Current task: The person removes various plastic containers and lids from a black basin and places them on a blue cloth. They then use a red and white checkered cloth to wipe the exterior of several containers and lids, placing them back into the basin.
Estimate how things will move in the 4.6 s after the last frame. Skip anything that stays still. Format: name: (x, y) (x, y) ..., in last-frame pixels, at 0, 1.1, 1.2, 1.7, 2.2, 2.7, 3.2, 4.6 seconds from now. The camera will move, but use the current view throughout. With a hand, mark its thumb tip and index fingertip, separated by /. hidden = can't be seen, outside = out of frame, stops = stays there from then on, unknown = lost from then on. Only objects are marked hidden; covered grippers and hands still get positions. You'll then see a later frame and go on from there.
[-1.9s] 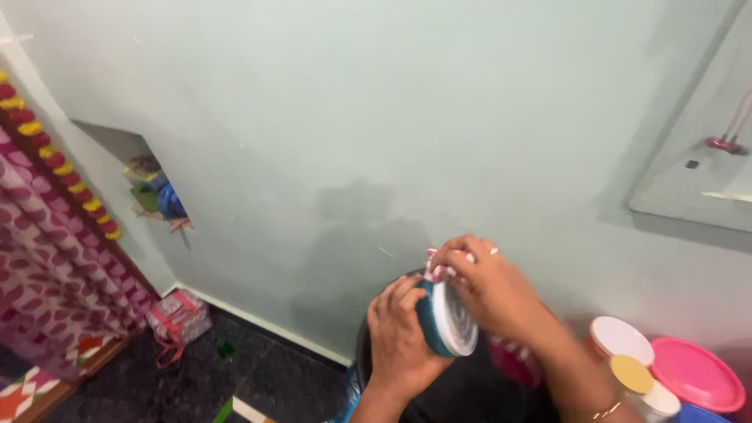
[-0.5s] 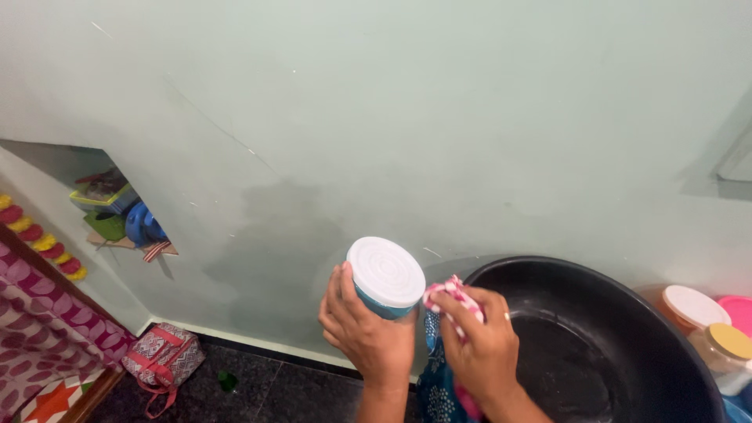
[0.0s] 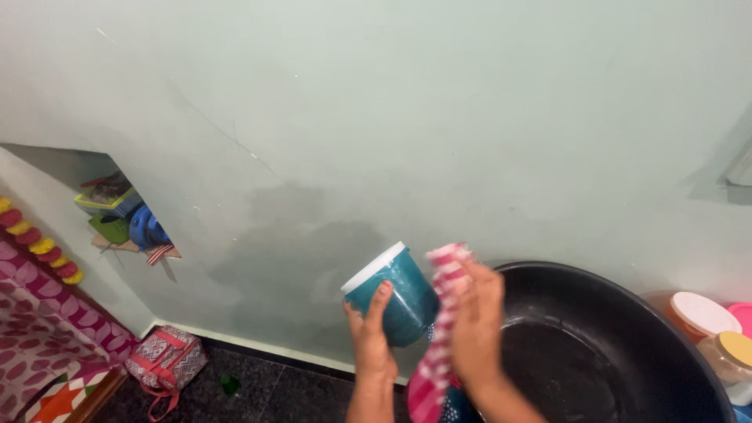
teal container with white lid: (394, 295) (404, 305) (413, 307) (417, 309) (432, 305) (439, 288) (547, 329) (518, 334)
red and white checkered cloth: (439, 329) (445, 350) (476, 364) (452, 371) (472, 387) (427, 327) (595, 368) (733, 328)
left hand: (383, 290)/(359, 279) (394, 318)/(368, 266) (401, 319)/(372, 262) (431, 336)/(389, 264) (467, 346)/(383, 275) (464, 317)/(421, 269) (581, 366)/(541, 297) (722, 308)/(679, 275)
right hand: (452, 284)/(454, 271) (447, 264)/(426, 255) (455, 257)/(434, 249) (463, 282)/(447, 271) (455, 311)/(451, 296) (442, 345)/(431, 311) (591, 280)/(594, 255) (727, 301)/(738, 268)

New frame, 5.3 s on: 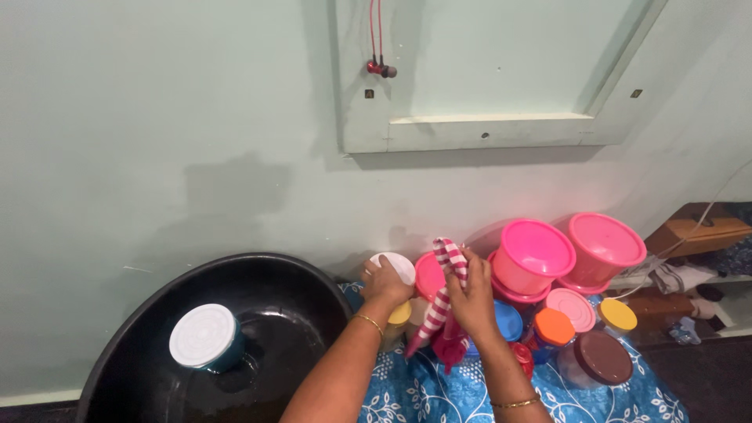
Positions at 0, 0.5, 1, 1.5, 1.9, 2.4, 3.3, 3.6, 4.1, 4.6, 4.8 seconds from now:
red and white checkered cloth: (442, 305) (441, 313) (469, 300) (464, 259) (471, 278) (481, 296) (469, 288) (450, 310) (419, 333) (439, 332) (436, 316)
orange container with white lid: (392, 274) (398, 278) (417, 250) (419, 274) (432, 287) (433, 287) (405, 268) (396, 280) (366, 292) (387, 304) (388, 315)
left hand: (420, 294)/(379, 257) (415, 300)/(377, 255) (438, 278)/(385, 219) (451, 301)/(405, 243) (461, 306)/(423, 256) (460, 318)/(426, 258) (433, 307)/(368, 234) (421, 324)/(369, 243) (382, 332)/(321, 262) (380, 366)/(335, 252) (379, 374)/(350, 259)
right hand: (450, 271)/(463, 249) (447, 285)/(458, 265) (476, 257)/(480, 255) (453, 273)/(452, 247) (461, 261)/(464, 242) (459, 259)/(466, 248) (466, 246)/(465, 230) (436, 262)/(434, 238) (411, 272)/(417, 253) (424, 301)/(435, 255) (419, 298)/(421, 241)

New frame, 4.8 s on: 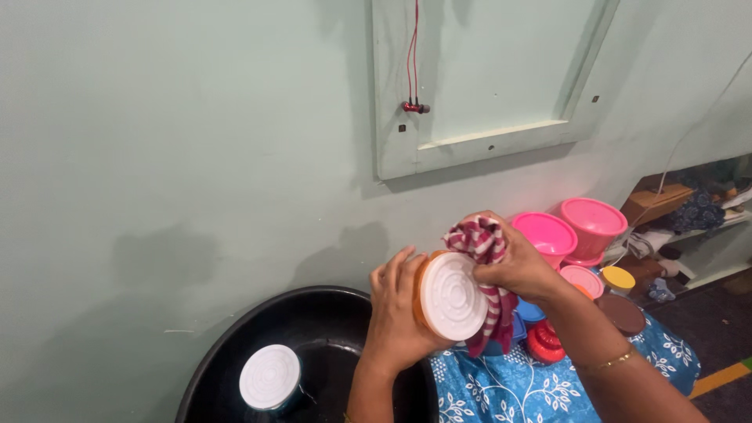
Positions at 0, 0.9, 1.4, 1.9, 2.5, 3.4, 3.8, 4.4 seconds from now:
red and white checkered cloth: (491, 284) (474, 275) (457, 269) (465, 218) (480, 218) (461, 221) (464, 227) (494, 264)
orange container with white lid: (448, 296) (438, 254) (430, 262) (443, 261) (470, 238) (479, 260) (478, 248) (476, 228)
left hand: (463, 338)/(419, 251) (465, 276)/(418, 232) (450, 273)/(404, 241) (435, 247)/(422, 241) (461, 242)/(440, 224) (502, 268)/(460, 227) (466, 255)/(438, 221) (509, 230)/(429, 217)
right hand: (474, 274)/(464, 229) (461, 266)/(449, 255) (458, 277)/(452, 248) (468, 233)/(462, 206) (491, 227)/(472, 221) (466, 220)/(452, 207) (472, 249)/(465, 225) (509, 242)/(494, 232)

